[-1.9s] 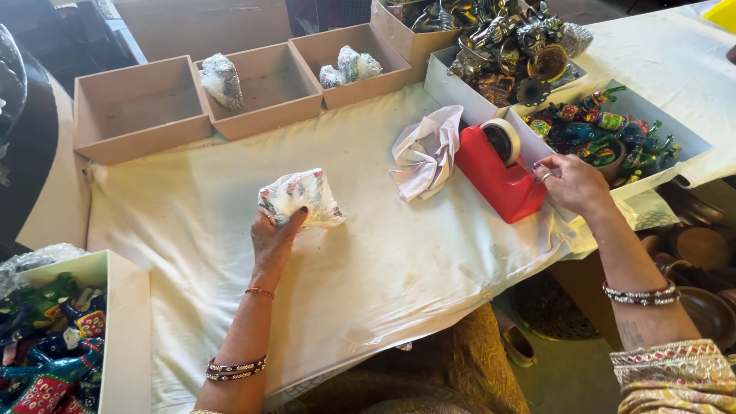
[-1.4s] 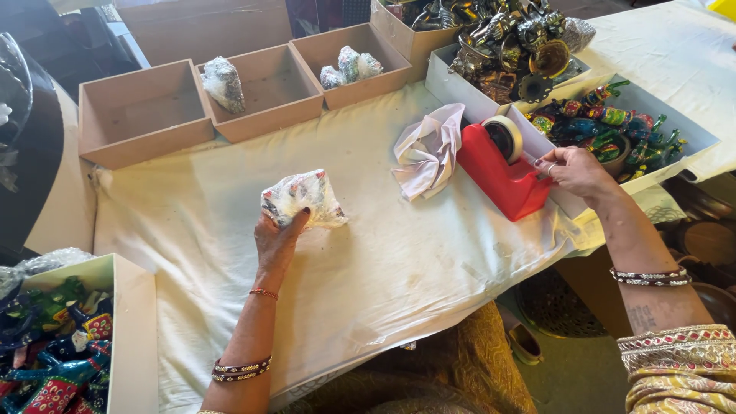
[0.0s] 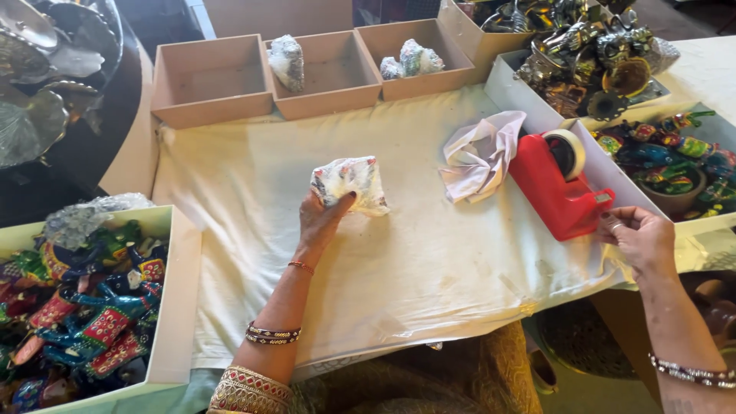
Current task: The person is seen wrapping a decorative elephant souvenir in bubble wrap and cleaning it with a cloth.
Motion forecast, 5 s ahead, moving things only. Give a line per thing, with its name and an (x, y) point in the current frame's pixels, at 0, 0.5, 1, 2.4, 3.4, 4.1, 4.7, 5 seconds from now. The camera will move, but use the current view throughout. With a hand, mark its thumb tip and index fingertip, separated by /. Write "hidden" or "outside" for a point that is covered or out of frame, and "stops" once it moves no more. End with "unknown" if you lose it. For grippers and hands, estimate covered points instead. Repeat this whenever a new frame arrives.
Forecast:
bubble-wrapped elephant figurine: (350, 184) (351, 184) (353, 181) (352, 183) (346, 184) (341, 181) (369, 175) (370, 181)
left hand: (353, 194)/(343, 179) (353, 195)/(343, 178) (358, 197)/(344, 184) (358, 194)/(344, 180) (341, 183)/(335, 179) (323, 175)/(319, 173) (331, 180)/(313, 165) (347, 188)/(331, 163)
right hand: (602, 216)/(603, 215) (382, 199)/(382, 202) (369, 192)/(369, 192) (360, 205)/(381, 213) (387, 181)/(389, 182) (356, 222)/(363, 181) (385, 186)/(401, 162) (384, 188)/(398, 167)

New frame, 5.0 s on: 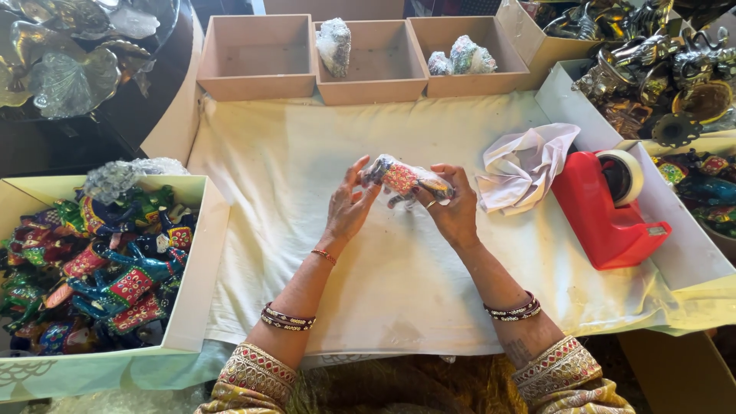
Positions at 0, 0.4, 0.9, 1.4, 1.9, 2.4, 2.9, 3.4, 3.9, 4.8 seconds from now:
bubble-wrapped elephant figurine: (404, 181) (396, 177) (395, 180) (395, 184) (403, 186) (389, 186) (389, 181) (503, 55) (504, 37) (493, 62)
left hand: (379, 185)/(365, 157) (371, 181)/(363, 164) (363, 171)/(350, 153) (360, 172)/(356, 158) (370, 175)/(369, 163) (363, 175)/(360, 162) (363, 174)/(359, 161) (402, 234)/(391, 207) (394, 234)/(386, 209) (381, 224)/(370, 205)
right hand: (418, 190)/(435, 169) (440, 172)/(428, 163) (454, 170)/(448, 162) (455, 221)/(455, 207) (449, 227)/(439, 209) (409, 175)/(406, 145) (417, 188)/(414, 171) (526, 57)/(528, 52) (523, 38)/(532, 36) (478, 90)/(487, 93)

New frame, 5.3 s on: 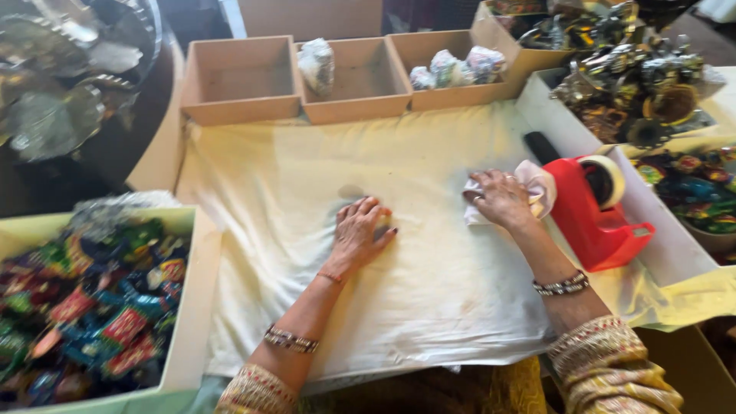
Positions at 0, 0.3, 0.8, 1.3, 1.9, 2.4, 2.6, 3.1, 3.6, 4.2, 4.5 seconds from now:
pale pink cloth: (520, 192) (476, 225) (433, 239) (372, 241) (399, 241) (408, 253) (408, 256) (415, 253) (444, 250) (493, 210) (444, 251)
teal horse figurine with red saddle: (124, 325) (124, 325) (124, 325) (124, 325) (124, 325) (124, 325) (124, 325) (140, 297) (382, 248) (410, 204) (439, 221)
left hand: (394, 231)/(388, 214) (413, 242)/(408, 220) (415, 231)/(413, 228) (406, 228)/(401, 218) (410, 248)/(412, 229) (288, 295)/(286, 254) (170, 294)/(151, 244) (158, 282)/(150, 244) (366, 230)/(359, 205) (400, 199)/(397, 195) (423, 240)/(420, 230)
right hand: (464, 196)/(472, 175) (438, 204)/(432, 198) (427, 239)/(432, 212) (428, 236)/(412, 199) (439, 218)/(430, 188) (433, 221)/(436, 199) (427, 224)/(433, 195) (427, 221)/(431, 196) (427, 226)/(428, 205) (474, 191)/(475, 186) (415, 228)/(414, 219)

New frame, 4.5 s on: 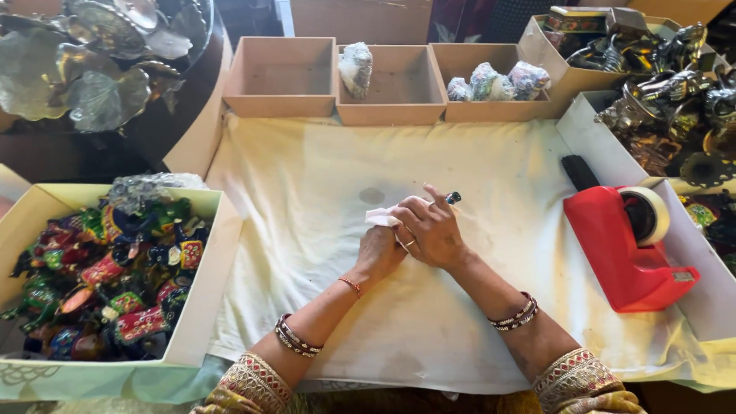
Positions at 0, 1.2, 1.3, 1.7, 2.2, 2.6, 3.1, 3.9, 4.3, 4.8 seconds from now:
pale pink cloth: (386, 216) (438, 197) (450, 188) (399, 213) (433, 190) (405, 212) (414, 214) (395, 226) (434, 196) (408, 217)
teal horse figurine with red saddle: (421, 212) (427, 218) (429, 217) (427, 221) (424, 226) (411, 235) (419, 239) (432, 217) (426, 224) (429, 226)
left hand: (410, 234)/(406, 224) (420, 232)/(416, 210) (421, 233)/(418, 208) (413, 244)/(398, 243) (420, 244)/(414, 216) (419, 244)/(405, 236) (423, 249)/(417, 224) (420, 250)/(397, 251) (421, 242)/(414, 216) (416, 246)/(401, 241)
right hand: (399, 222)/(396, 213) (450, 178)/(448, 185) (461, 173)/(457, 180) (405, 208)/(411, 207) (447, 182)/(443, 188) (413, 209)/(416, 205) (428, 202)/(432, 201) (402, 213)/(409, 207) (439, 186)/(441, 189) (408, 209)/(418, 210)

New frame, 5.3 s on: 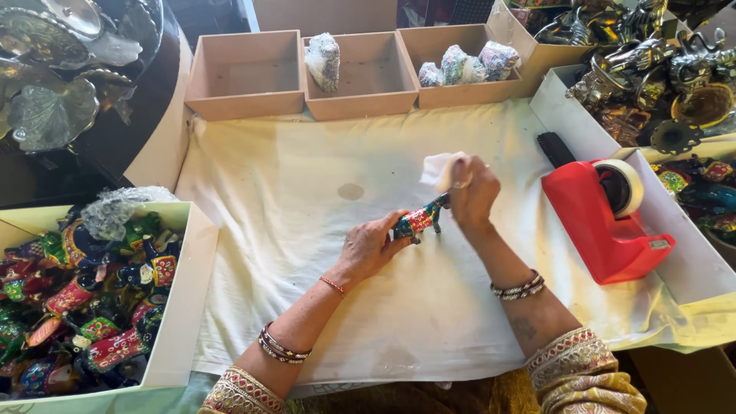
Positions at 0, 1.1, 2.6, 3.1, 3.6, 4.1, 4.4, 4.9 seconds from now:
pale pink cloth: (443, 170) (388, 212) (379, 186) (360, 236) (406, 179) (390, 187) (375, 198) (411, 228)
teal horse figurine with red saddle: (419, 221) hidden (391, 233) (390, 197) (391, 219) (376, 214) (371, 221) (373, 211)
left hand: (413, 242)/(407, 214) (395, 241)/(385, 240) (372, 200)/(392, 200) (348, 197)/(386, 197) (396, 211)/(398, 201) (373, 199)/(378, 192) (366, 196)/(374, 189) (385, 209)/(383, 193)
right hand: (456, 160)/(451, 168) (396, 206)/(397, 201) (394, 198)/(390, 178) (365, 242)/(352, 218) (417, 179)/(405, 177) (397, 201)/(400, 203) (385, 218)/(392, 205) (394, 198)/(387, 216)

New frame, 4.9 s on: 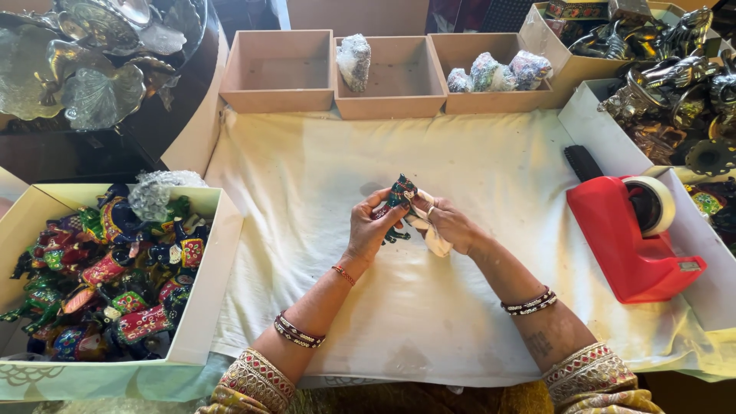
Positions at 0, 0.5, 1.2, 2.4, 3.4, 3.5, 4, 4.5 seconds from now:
pale pink cloth: (430, 228) (426, 233) (410, 197) (397, 223) (426, 210) (433, 213) (427, 191) (449, 187)
teal horse figurine with red saddle: (393, 208) (395, 210) (364, 202) (370, 194) (377, 187) (376, 187) (402, 212) (429, 216)
left hand: (406, 207)/(404, 191) (385, 193)/(395, 189) (360, 181)/(360, 189) (362, 184)/(368, 178) (379, 199)/(368, 174) (379, 197)/(368, 175) (406, 220)/(403, 188) (424, 239)/(427, 194)
right hand: (415, 197)/(407, 214) (409, 213)/(403, 225) (408, 207)/(420, 198) (411, 228)/(399, 212) (435, 254)/(417, 205) (452, 256)/(420, 211) (417, 211)/(417, 203) (445, 177)/(438, 194)

